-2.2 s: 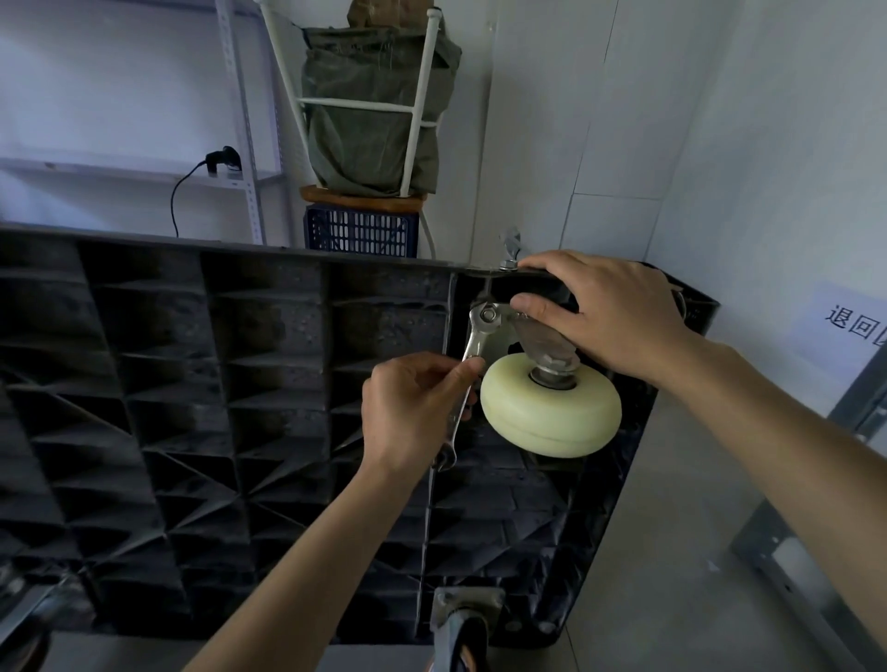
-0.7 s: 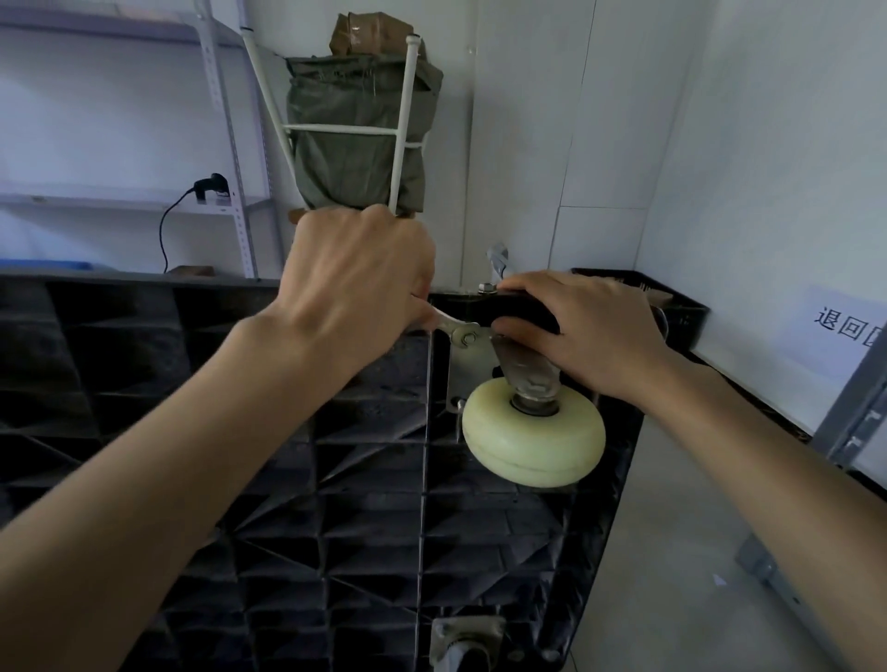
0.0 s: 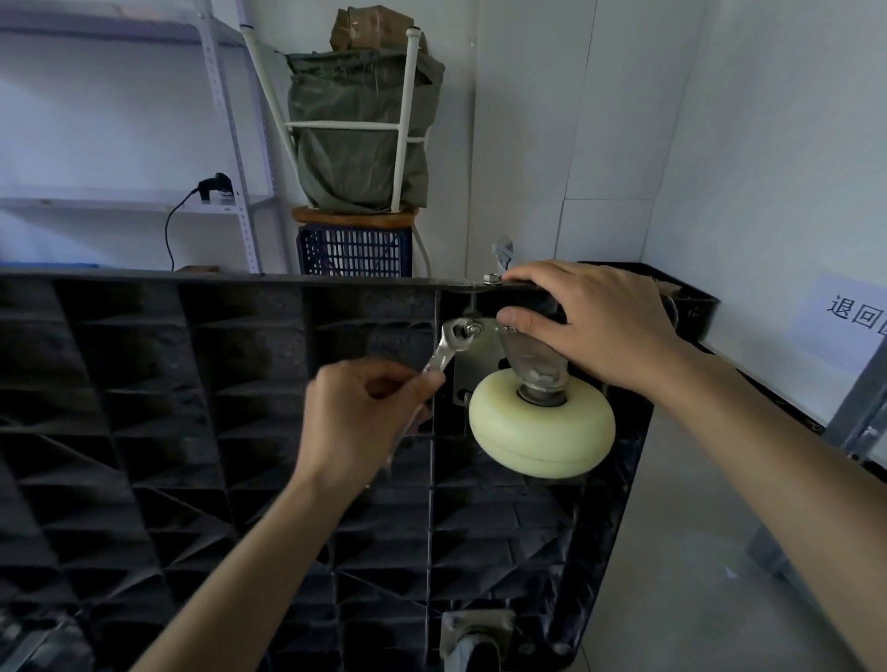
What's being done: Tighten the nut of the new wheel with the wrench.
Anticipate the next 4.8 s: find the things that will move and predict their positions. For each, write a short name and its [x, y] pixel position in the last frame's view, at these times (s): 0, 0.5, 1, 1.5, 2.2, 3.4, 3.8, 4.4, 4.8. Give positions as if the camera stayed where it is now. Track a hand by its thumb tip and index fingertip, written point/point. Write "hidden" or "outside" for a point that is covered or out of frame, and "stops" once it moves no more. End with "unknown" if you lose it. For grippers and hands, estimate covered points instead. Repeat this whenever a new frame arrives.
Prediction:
silver open-end wrench: [423, 384] [457, 398] [432, 374] [429, 369] [420, 334] [436, 405] [433, 385] [445, 392] [448, 377]
left hand: [438, 373]/[430, 391] [472, 369]/[465, 395] [449, 358]/[437, 386] [448, 355]/[432, 375] [437, 333]/[409, 337] [445, 382]/[438, 410] [440, 377]/[434, 397] [461, 371]/[454, 393] [460, 370]/[454, 407]

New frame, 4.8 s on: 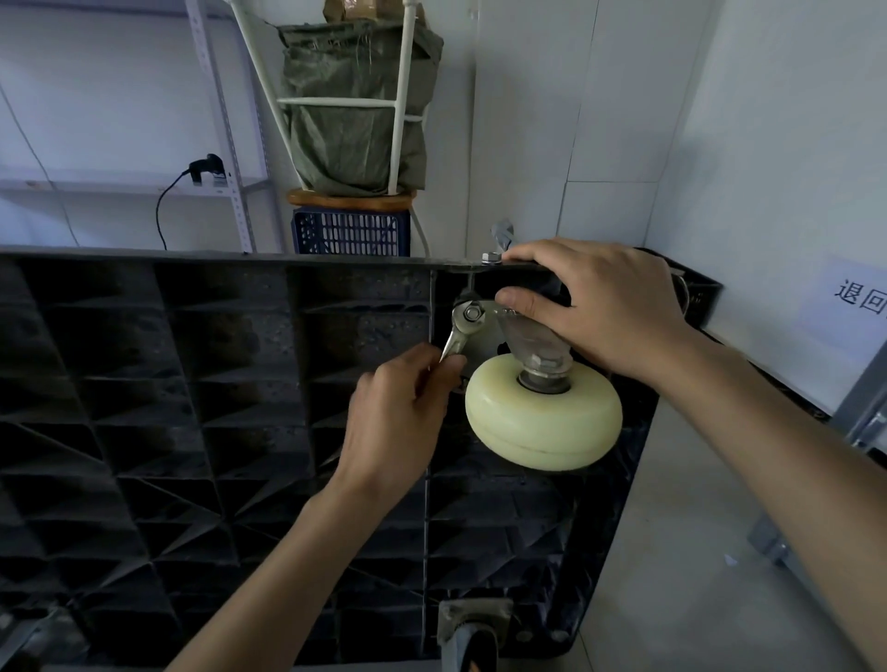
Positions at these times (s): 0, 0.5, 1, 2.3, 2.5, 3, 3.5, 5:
silver open-end wrench: [443, 363] [428, 345] [422, 336] [381, 362] [379, 342] [366, 392] [298, 455] [386, 442]
silver hex nut: [491, 258] [491, 258] [491, 258] [491, 258] [493, 254] [428, 391] [379, 459] [462, 389]
left hand: [457, 355]/[450, 394] [438, 347]/[415, 378] [436, 339]/[402, 368] [395, 350]/[383, 399] [390, 327]/[375, 381] [375, 379]/[369, 437] [312, 444]/[306, 495] [399, 427]/[406, 452]
right hand: [503, 286]/[508, 253] [503, 286]/[509, 256] [501, 287]/[508, 256] [497, 254]/[487, 252] [493, 250]/[487, 245] [430, 400]/[436, 379] [379, 466]/[391, 441] [459, 398]/[478, 389]

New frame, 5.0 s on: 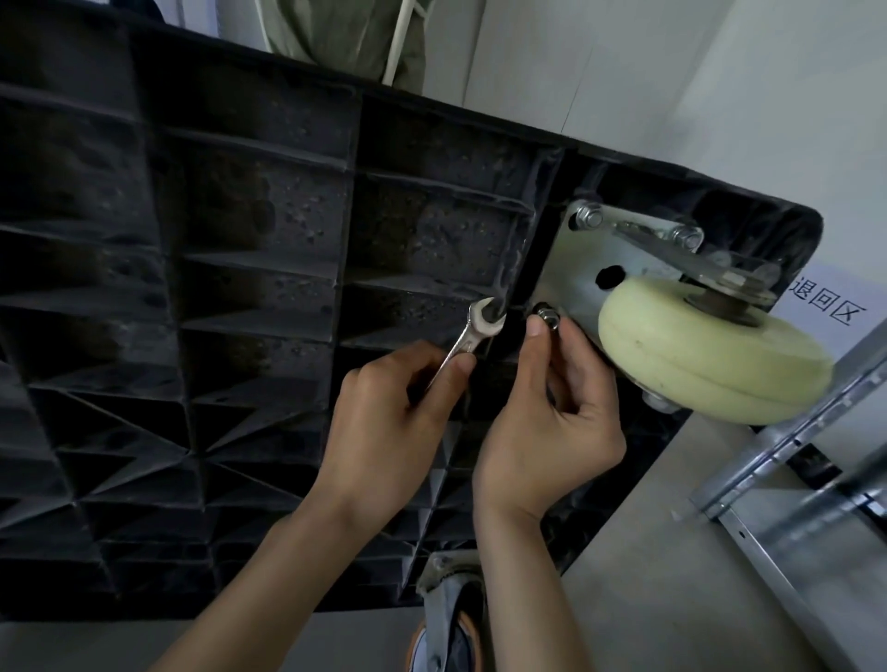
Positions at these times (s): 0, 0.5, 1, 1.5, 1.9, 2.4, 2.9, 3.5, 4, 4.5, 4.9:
silver open-end wrench: [443, 374] [445, 386] [448, 385] [447, 383] [448, 384] [446, 389] [446, 392] [445, 390] [442, 387] stops
left hand: [465, 357]/[467, 388] [469, 371]/[467, 404] [469, 370]/[465, 410] [468, 372]/[465, 410] [470, 372]/[457, 420] [467, 380]/[449, 425] [469, 381]/[449, 427] [467, 379]/[448, 429] [464, 375]/[451, 421] [460, 376]/[445, 427] [458, 378]/[447, 429]
right hand: [543, 329]/[569, 321] [546, 328]/[569, 323] [547, 330]/[569, 324] [554, 322]/[571, 323] [549, 318]/[563, 338] [539, 328]/[572, 322] [537, 338]/[573, 325] [521, 350]/[543, 344] [540, 344]/[569, 322] [550, 327]/[569, 321] [547, 330]/[571, 320]

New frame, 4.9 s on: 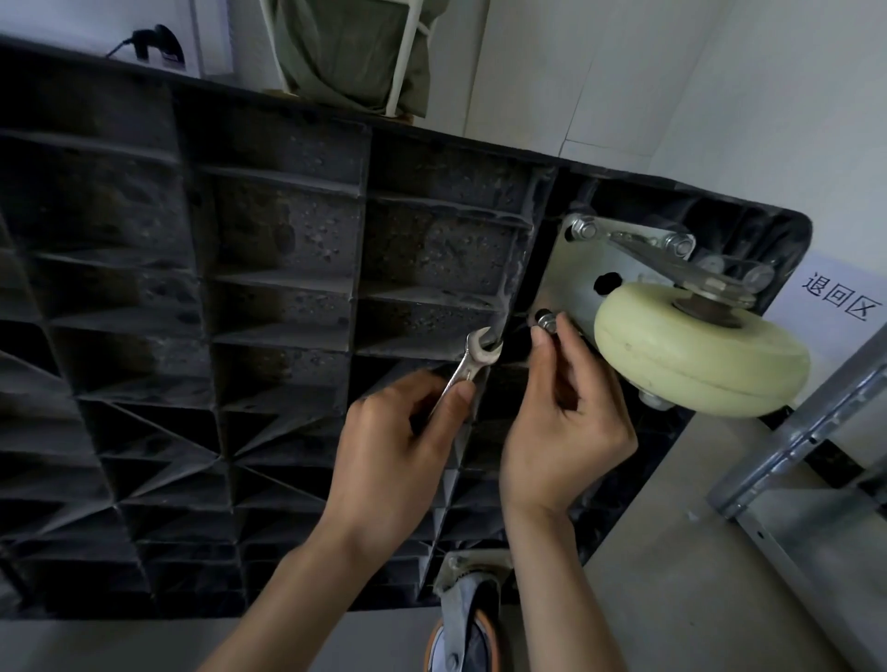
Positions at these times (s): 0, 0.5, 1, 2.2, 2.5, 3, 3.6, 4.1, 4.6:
silver open-end wrench: [446, 394] [445, 395] [447, 395] [438, 389] [440, 385] [437, 398] [465, 366] [499, 393] [505, 386]
left hand: [466, 382]/[457, 430] [464, 382]/[452, 431] [465, 386]/[454, 435] [454, 377]/[443, 424] [459, 375]/[450, 418] [456, 383]/[431, 445] [486, 345]/[461, 405] [523, 372]/[498, 423] [528, 365]/[514, 410]
right hand: [549, 335]/[571, 325] [546, 337]/[563, 339] [547, 340]/[572, 324] [546, 330]/[566, 319] [531, 357]/[560, 328] [572, 466]/[574, 414] [573, 218]/[541, 130] [562, 238]/[534, 137] [564, 231]/[537, 136]

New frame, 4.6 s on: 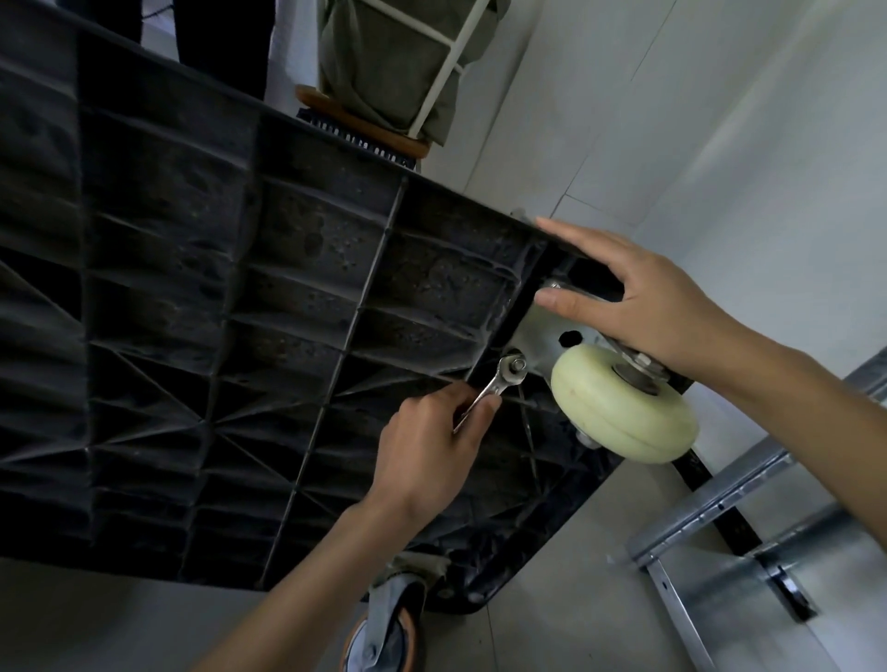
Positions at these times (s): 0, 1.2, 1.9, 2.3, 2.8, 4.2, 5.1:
silver open-end wrench: [473, 407] [475, 392] [468, 379] [469, 383] [460, 407] [494, 406] [486, 408]
left hand: [495, 393]/[476, 429] [497, 390]/[477, 412] [489, 377]/[459, 401] [490, 381]/[459, 406] [484, 392]/[473, 434] [510, 394]/[499, 444] [511, 393]/[492, 445]

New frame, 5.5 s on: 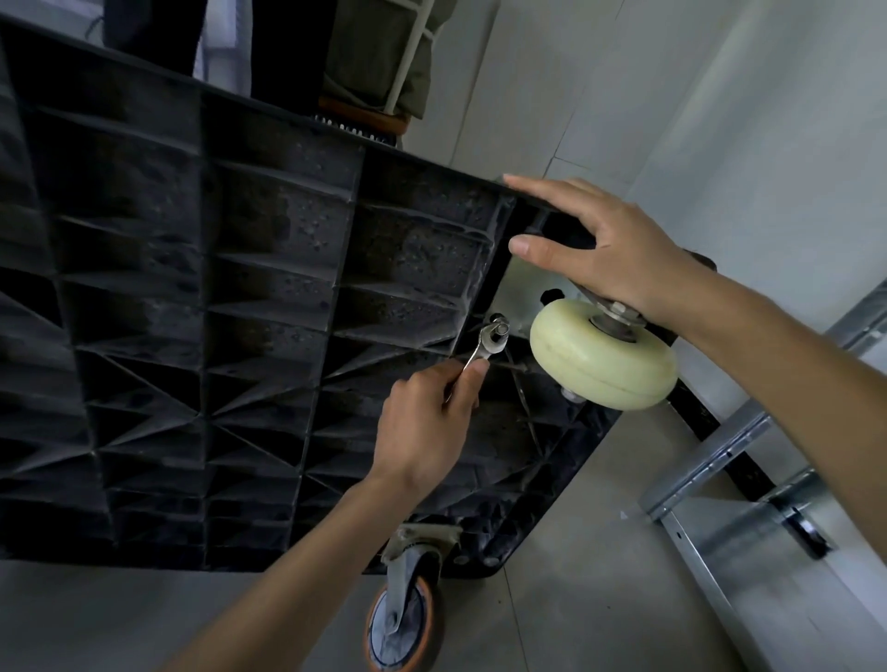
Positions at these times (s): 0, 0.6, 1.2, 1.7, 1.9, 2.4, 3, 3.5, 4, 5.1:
silver open-end wrench: [463, 374] [464, 366] [460, 358] [465, 359] [466, 360] [454, 372] [444, 327] [451, 314] [453, 308] [433, 266]
left hand: [481, 356]/[467, 410] [482, 350]/[462, 401] [482, 354]/[446, 395] [482, 353]/[448, 397] [483, 351]/[453, 401] [474, 357]/[448, 410] [470, 324]/[427, 326] [482, 323]/[430, 316] [486, 323]/[443, 309] [445, 262]/[452, 296]
right hand: [515, 234]/[504, 172] [516, 233]/[507, 171] [516, 231]/[505, 171] [514, 236]/[508, 174] [513, 236]/[507, 173] [518, 232]/[506, 171] [517, 231]/[507, 172] [517, 231]/[508, 172] [515, 233]/[508, 172] [536, 214]/[519, 164]

